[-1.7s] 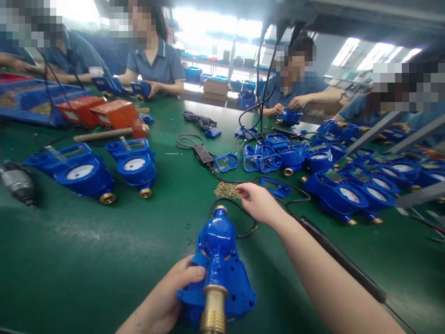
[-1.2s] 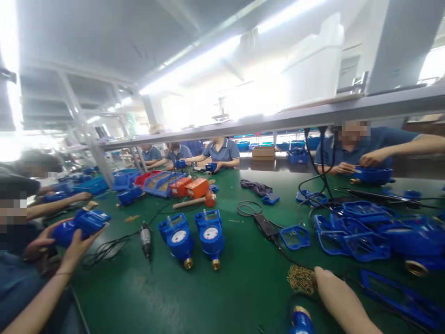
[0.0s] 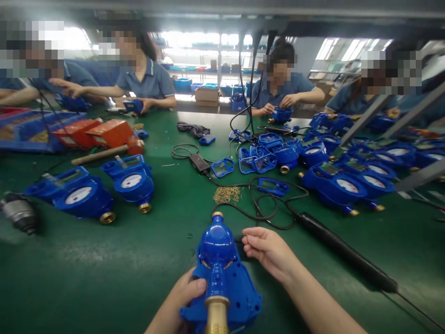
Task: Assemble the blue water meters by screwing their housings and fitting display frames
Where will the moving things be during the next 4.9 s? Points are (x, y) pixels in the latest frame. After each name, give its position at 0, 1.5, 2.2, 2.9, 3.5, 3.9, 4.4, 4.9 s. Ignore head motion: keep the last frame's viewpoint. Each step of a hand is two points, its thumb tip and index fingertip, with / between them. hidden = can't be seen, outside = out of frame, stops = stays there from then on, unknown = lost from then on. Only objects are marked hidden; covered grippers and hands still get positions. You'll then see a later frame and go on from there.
blue water meter with brass ends: (219, 274) (219, 275) (217, 279) (217, 271) (219, 259) (218, 260) (220, 260) (220, 281)
left hand: (208, 279)/(214, 277) (209, 280)/(210, 285) (209, 285)/(213, 288) (212, 273)/(214, 269) (219, 270)/(208, 262) (219, 271)/(208, 263) (219, 273)/(208, 261) (212, 285)/(213, 275)
right hand: (244, 237)/(244, 231) (264, 260)/(265, 262) (264, 295)/(252, 295) (269, 293)/(264, 290) (240, 298)/(251, 309) (237, 307)/(247, 308) (246, 324)/(247, 302) (281, 213)/(277, 200)

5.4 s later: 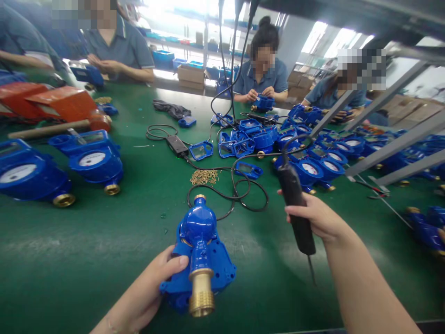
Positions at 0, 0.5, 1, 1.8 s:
black electric screwdriver: (297, 210) (292, 160) (291, 161) (289, 163)
right hand: (286, 207)/(281, 196) (252, 178)/(261, 154) unknown

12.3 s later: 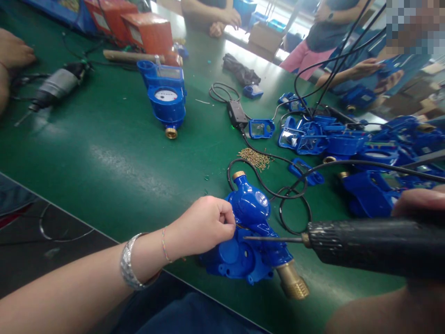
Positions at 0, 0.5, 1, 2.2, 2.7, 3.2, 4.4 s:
blue water meter with brass ends: (249, 234) (247, 236) (251, 235) (256, 240) (246, 223) (265, 246) (278, 252)
black electric screwdriver: hidden (340, 205) (292, 179) hidden (348, 265) stops
left hand: (230, 226)/(231, 229) (238, 236)/(230, 214) (238, 245)/(234, 222) (243, 243)/(231, 221) (350, 290)/(328, 245) (307, 279)/(303, 267) (302, 333)/(305, 303)

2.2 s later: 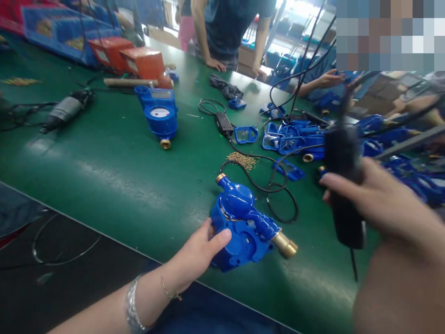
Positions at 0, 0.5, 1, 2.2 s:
blue water meter with brass ends: (242, 225) (235, 214) (246, 225) (256, 228)
left hand: (230, 227)/(221, 215) (310, 248)/(297, 219) (278, 244)/(276, 237) (273, 282)/(272, 257)

